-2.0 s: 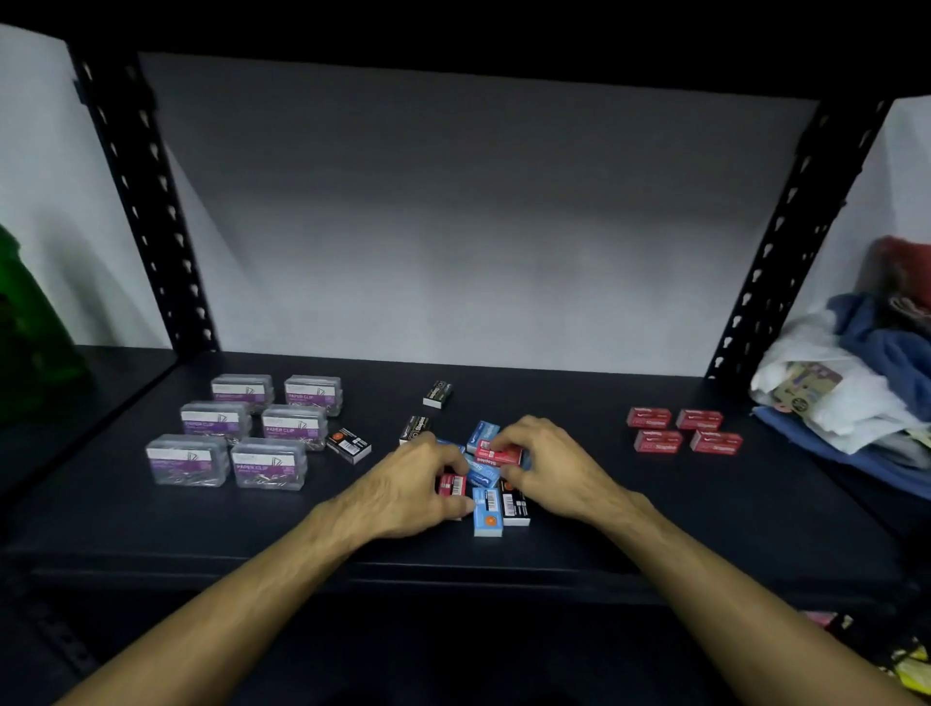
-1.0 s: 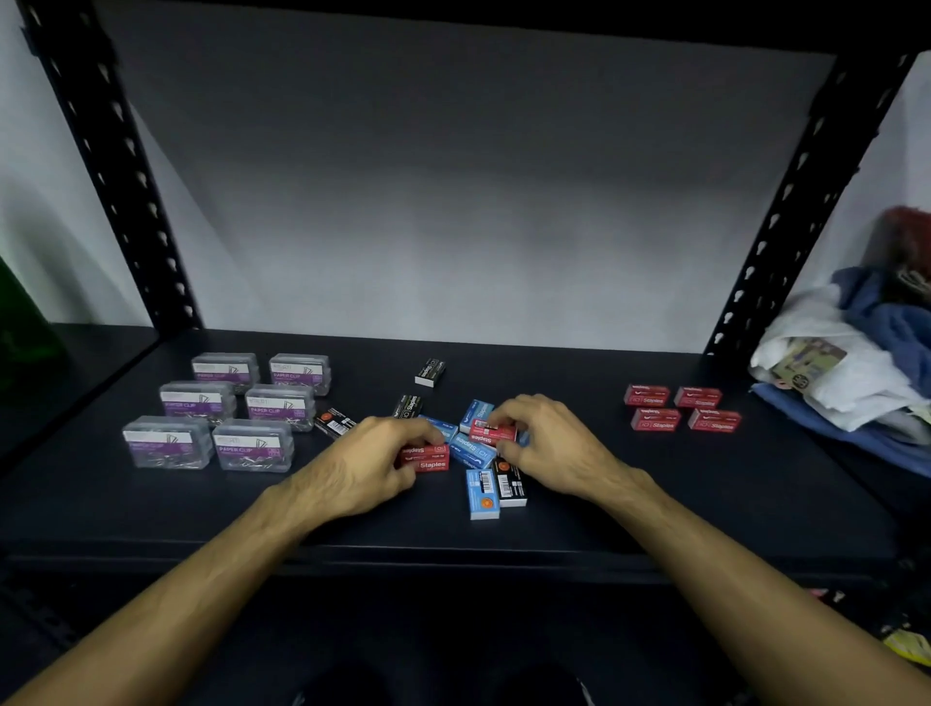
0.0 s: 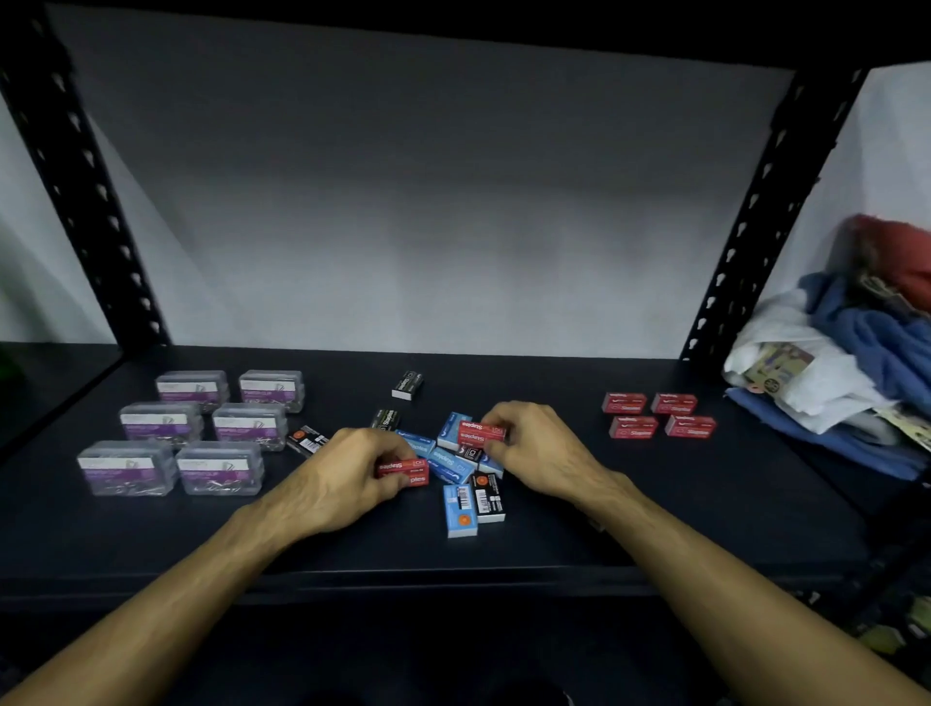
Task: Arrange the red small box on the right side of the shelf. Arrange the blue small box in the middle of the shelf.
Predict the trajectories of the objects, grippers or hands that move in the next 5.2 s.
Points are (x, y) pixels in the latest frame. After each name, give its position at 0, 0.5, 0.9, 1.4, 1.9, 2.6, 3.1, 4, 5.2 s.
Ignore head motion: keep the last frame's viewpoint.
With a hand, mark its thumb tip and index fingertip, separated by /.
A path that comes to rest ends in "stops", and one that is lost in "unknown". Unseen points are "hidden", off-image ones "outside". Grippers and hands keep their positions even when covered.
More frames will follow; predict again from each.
small red staple box: (403, 472) (517, 435) (629, 434) (631, 454) (652, 455) (666, 452) (656, 448) stops
small red staple box: (482, 434) (603, 425) (690, 458) (702, 450) (707, 455) (707, 450) (701, 449) (712, 445) (712, 445)
small blue staple box: (492, 466) (492, 466) (492, 466) (492, 466) (492, 466) (492, 466) (492, 466) (524, 456) (544, 466)
left hand: (412, 475)/(418, 464) (517, 442)/(524, 433) (623, 439)/(630, 427) (625, 458)/(630, 447) (644, 459)/(647, 448) (662, 456)/(658, 449) (645, 426)/(635, 408) (467, 429)/(448, 408) (459, 435)/(472, 408)
right hand: (486, 439)/(481, 422) (608, 432)/(598, 422) (683, 470)/(695, 468) (699, 464)/(697, 458) (715, 457)/(700, 437) (718, 456)/(693, 434) (707, 431)/(696, 397) (535, 445)/(496, 430) (553, 471)/(544, 456)

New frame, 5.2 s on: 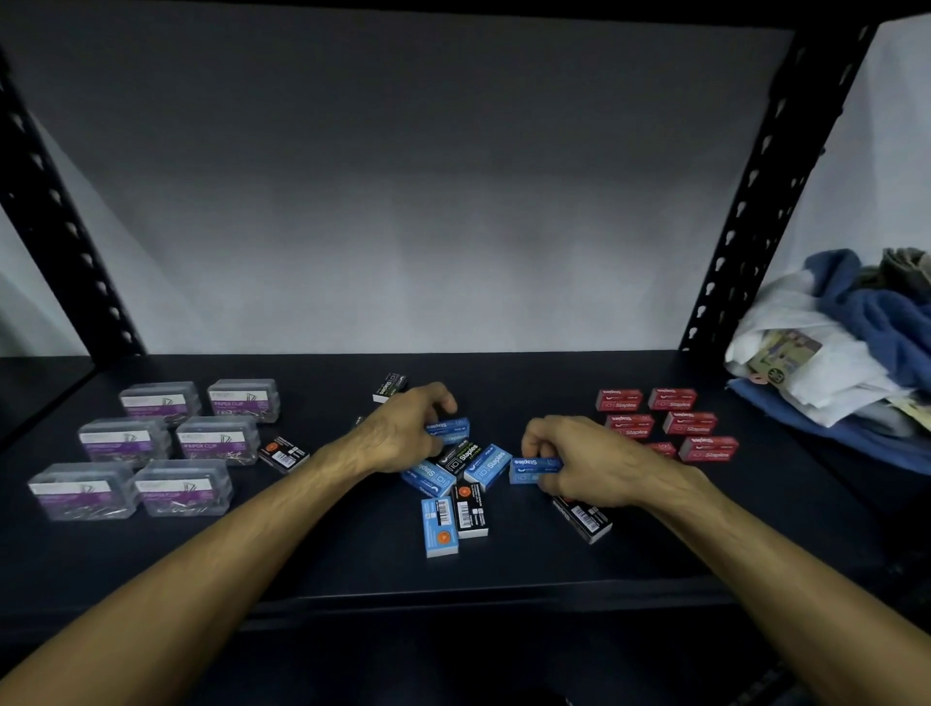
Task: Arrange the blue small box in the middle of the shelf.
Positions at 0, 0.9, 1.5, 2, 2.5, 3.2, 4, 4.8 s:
small blue staple box: (448, 429) (482, 399) stops
small blue staple box: (534, 470) (529, 397) stops
small blue staple box: (429, 477) (429, 477) (429, 477) (429, 477) (422, 485) (419, 482) (424, 466) (472, 411)
small blue staple box: (487, 466) (487, 466) (487, 466) (487, 466) (494, 470) (509, 479) (508, 477) (541, 419)
left hand: (442, 441)/(455, 412) (479, 404)/(486, 394) (483, 401)/(485, 380) (432, 460)/(442, 443) (421, 494)/(433, 461) (420, 497)/(438, 462) (423, 478)/(430, 460) (473, 416)/(476, 401)
right hand: (541, 477)/(530, 462) (546, 397)/(530, 389) (538, 400)/(526, 387) (492, 427)/(471, 410) (501, 467)/(485, 439) (507, 486)/(505, 472) (506, 482)/(500, 467) (546, 419)/(534, 407)

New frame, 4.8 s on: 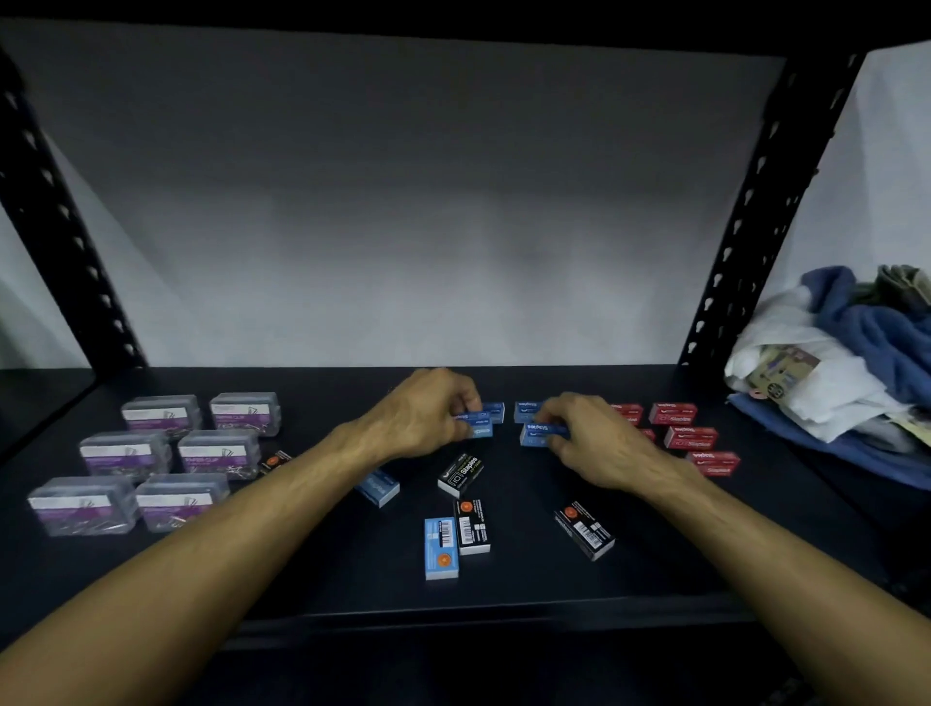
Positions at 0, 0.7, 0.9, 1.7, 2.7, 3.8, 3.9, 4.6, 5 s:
small blue staple box: (474, 425) (489, 435) (491, 435) hidden (489, 435) stops
small blue staple box: (441, 547) (441, 547) (441, 547) (441, 547) (440, 548) (426, 539) (420, 544) (420, 523) (424, 520)
left hand: (475, 430)/(478, 415) (487, 439)/(492, 425) (488, 439)/(496, 425) (400, 452)/(401, 440) (371, 515)/(388, 477) (364, 505)/(371, 484) stops
right hand: (548, 434)/(536, 421) (542, 431)/(533, 424) (542, 431)/(533, 425) (462, 461)/(455, 439) (439, 555)/(415, 506) (399, 561)/(404, 494) (404, 560)/(393, 502) (420, 510)/(396, 472) (420, 518)/(409, 489)

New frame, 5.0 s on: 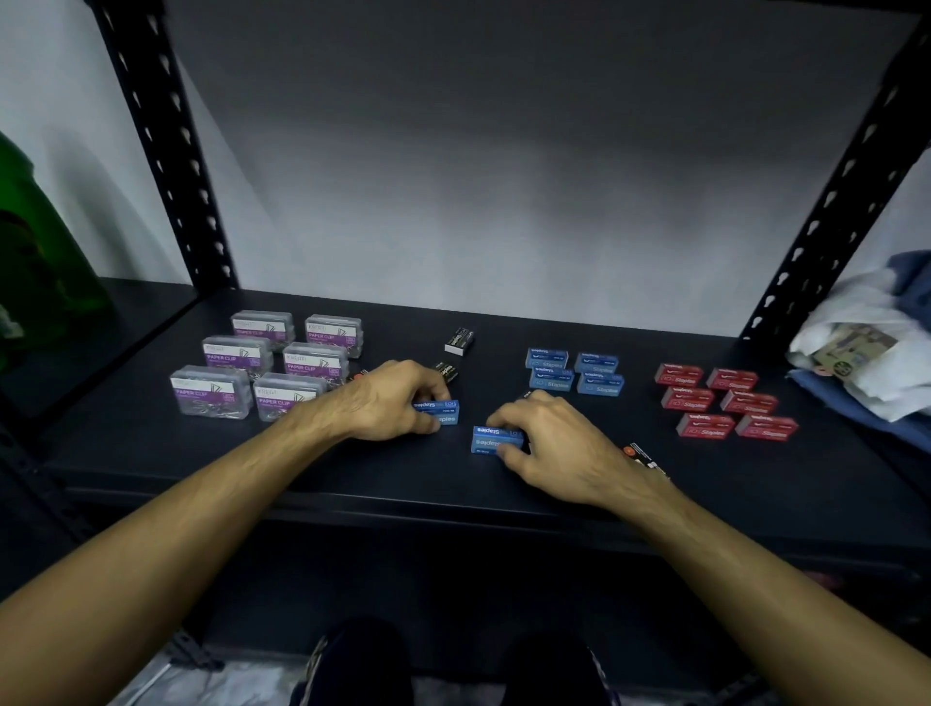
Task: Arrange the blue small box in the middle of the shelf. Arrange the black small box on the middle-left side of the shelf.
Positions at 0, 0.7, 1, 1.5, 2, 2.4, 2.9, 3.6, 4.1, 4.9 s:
small blue staple box: (438, 412) (438, 411) (439, 412) (487, 383) (576, 389) (552, 397) stops
small blue staple box: (496, 440) (498, 432) (498, 431) (554, 389) (623, 397) (610, 402) stops
left hand: (441, 421)/(446, 409) (441, 418)/(448, 409) (439, 419)/(446, 409) (488, 391)/(492, 379) (578, 392)/(581, 384) (551, 397)/(555, 391) (558, 392)/(559, 376) (450, 362)/(439, 348) (447, 382)/(436, 373) (427, 377)/(436, 362)
right hand: (495, 436)/(483, 412) (502, 424)/(478, 383) (494, 443)/(495, 431) (557, 397)/(559, 391) (629, 397)/(626, 391) (617, 395)/(607, 382) (613, 395)/(606, 380) (516, 331)/(503, 326) (479, 330)/(452, 312) (472, 358)/(473, 342)

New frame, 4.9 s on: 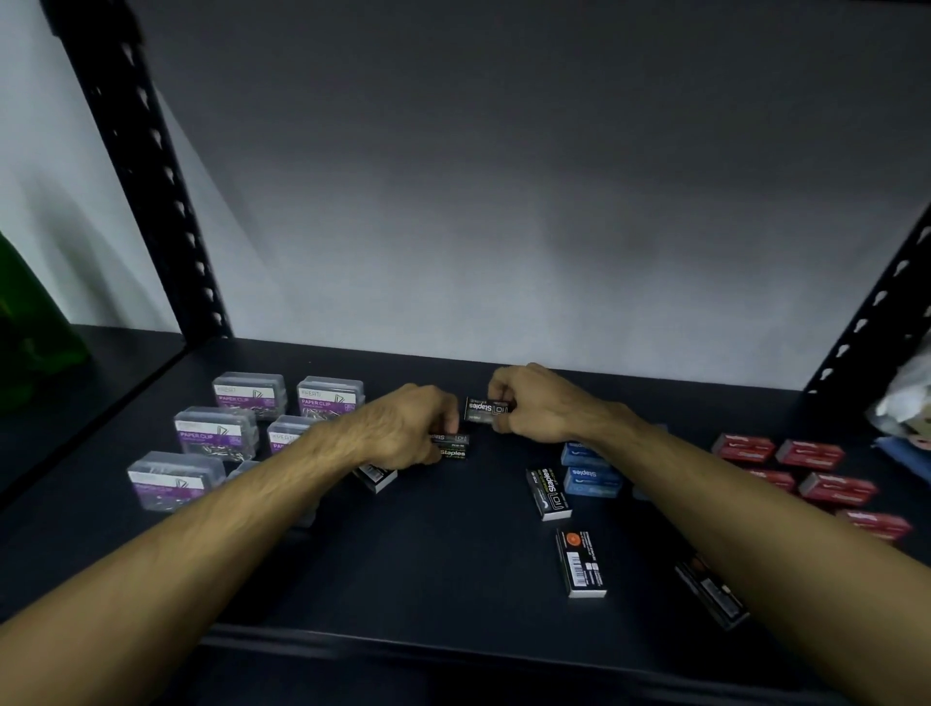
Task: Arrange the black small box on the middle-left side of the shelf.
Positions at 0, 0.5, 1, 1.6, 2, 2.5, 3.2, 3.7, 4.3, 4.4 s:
small black staple box: (449, 445) (447, 445) (446, 446) (442, 418) (441, 415) (441, 417) (433, 425) stops
small black staple box: (486, 410) (500, 411) (506, 415) (489, 420) (492, 418) (488, 419) stops
small black staple box: (375, 476) (375, 476) (375, 476) (375, 476) (375, 476) (375, 476) (380, 483) (389, 490) (426, 502) (429, 501)
small black staple box: (548, 493) (548, 493) (548, 493) (548, 493) (548, 493) (548, 493) (547, 488) (528, 493) (522, 501) (519, 501)
left hand: (438, 452)/(450, 435) (438, 452)/(446, 437) (439, 451)/(447, 436) (430, 418)/(441, 411) (428, 415)/(435, 410) (432, 412)/(439, 383) (367, 488)/(396, 458) (389, 495)/(409, 461) (438, 497)/(442, 493) (435, 488)/(441, 490)
right hand: (492, 425)/(492, 405) (507, 414)/(505, 405) (506, 427)/(506, 421) (500, 420)/(487, 409) (502, 415)/(490, 402) (496, 418)/(491, 393) (523, 481)/(531, 461) (511, 504)/(500, 472) (509, 513)/(501, 477) (504, 516)/(497, 480)

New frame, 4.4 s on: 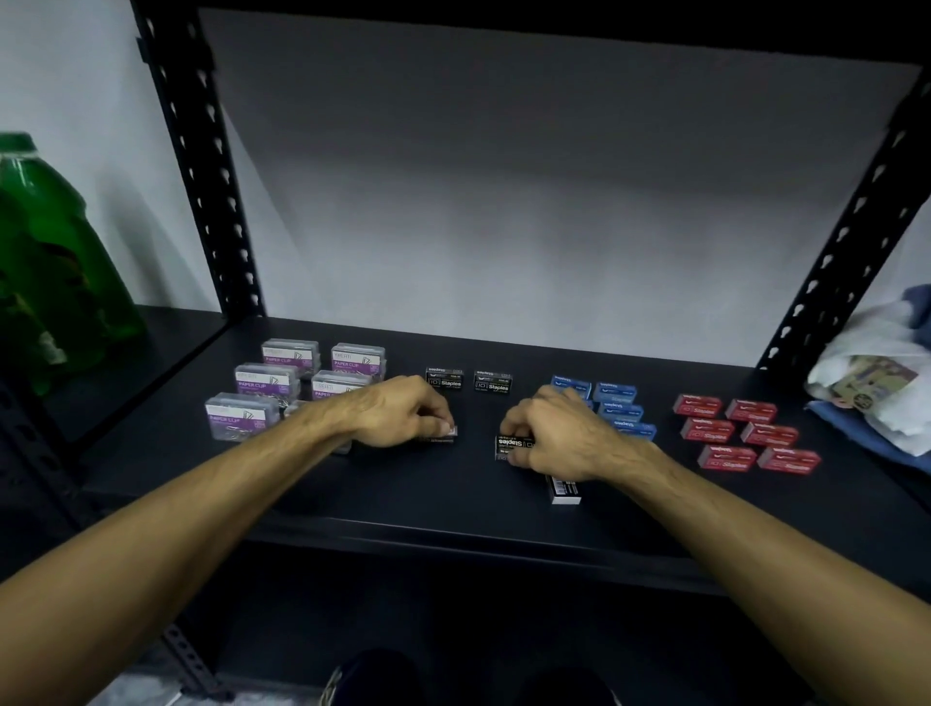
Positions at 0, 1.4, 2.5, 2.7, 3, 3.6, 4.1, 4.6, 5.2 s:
small black staple box: (444, 431) (437, 431) (433, 425) (432, 417) (439, 406) stops
small black staple box: (514, 447) (507, 445) (488, 441) (491, 425) (486, 407) (484, 402) (493, 405) stops
small black staple box: (564, 491) (564, 491) (564, 491) (564, 491) (564, 491) (564, 491) (564, 491) (556, 474) (565, 467)
left hand: (447, 425)/(452, 429) (425, 437)/(439, 419) (424, 427)/(429, 418) (423, 422)/(428, 412) (429, 408)/(437, 399) (433, 402)/(445, 380) (509, 421)/(516, 390) (590, 492)/(585, 450) (572, 488)/(579, 455)
right hand: (502, 447)/(496, 422) (521, 444)/(517, 438) (489, 446)/(487, 436) (491, 426)/(485, 409) (488, 403)/(481, 395) (486, 401)/(482, 386) (545, 390)/(543, 374) (623, 467)/(623, 453) (657, 486)/(675, 495)

